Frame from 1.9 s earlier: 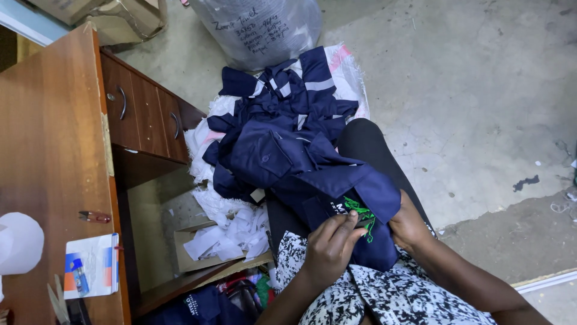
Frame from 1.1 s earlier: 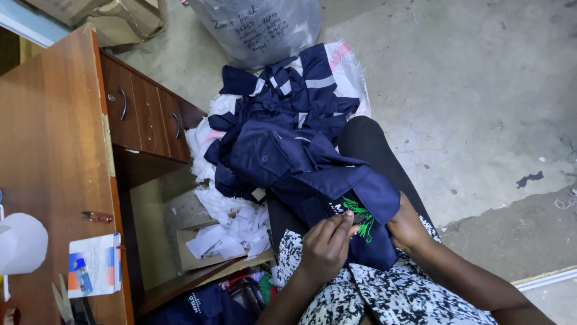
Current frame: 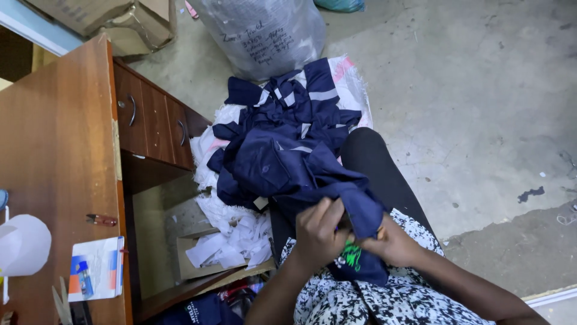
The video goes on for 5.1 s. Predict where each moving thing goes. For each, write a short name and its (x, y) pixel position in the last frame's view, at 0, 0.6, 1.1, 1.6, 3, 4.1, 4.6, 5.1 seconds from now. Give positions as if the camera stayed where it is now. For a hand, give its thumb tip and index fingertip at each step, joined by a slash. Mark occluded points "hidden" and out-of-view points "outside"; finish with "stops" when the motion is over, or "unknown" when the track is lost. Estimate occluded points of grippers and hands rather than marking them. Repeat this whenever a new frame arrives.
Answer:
navy work shirt with green logo: (308, 188) (322, 186) stops
left hand: (342, 218)/(344, 201) (349, 208)/(344, 179) (365, 227)/(357, 207) (365, 229)/(356, 208) (352, 228)/(346, 209) (350, 222)/(345, 205) stops
right hand: (352, 241)/(362, 233) (385, 194)/(381, 201) (376, 206)/(376, 207) (373, 207)/(378, 216) (377, 214)/(378, 211) (377, 214)/(378, 208) stops

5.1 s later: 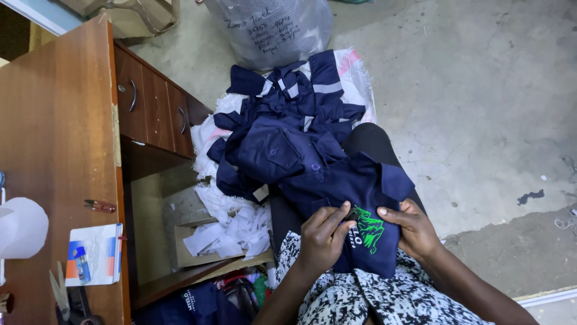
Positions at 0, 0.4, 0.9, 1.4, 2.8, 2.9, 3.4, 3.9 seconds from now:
small purple thread snips: (351, 215) (336, 207) (346, 212) (346, 212) hidden hidden hidden hidden
left hand: (352, 221)/(347, 202) (341, 215)/(336, 198) (348, 217)/(346, 202) (347, 215)/(345, 201) (340, 210)/(339, 199) (330, 205)/(328, 191) (299, 200)/(296, 186) (355, 227)/(349, 211)
right hand: (376, 212)/(374, 204) (379, 207)/(372, 201) (375, 202)/(370, 200) (374, 209)/(369, 198) (373, 210)/(365, 197) (378, 205)/(369, 197) (382, 200)/(372, 202) (381, 181)/(359, 184)

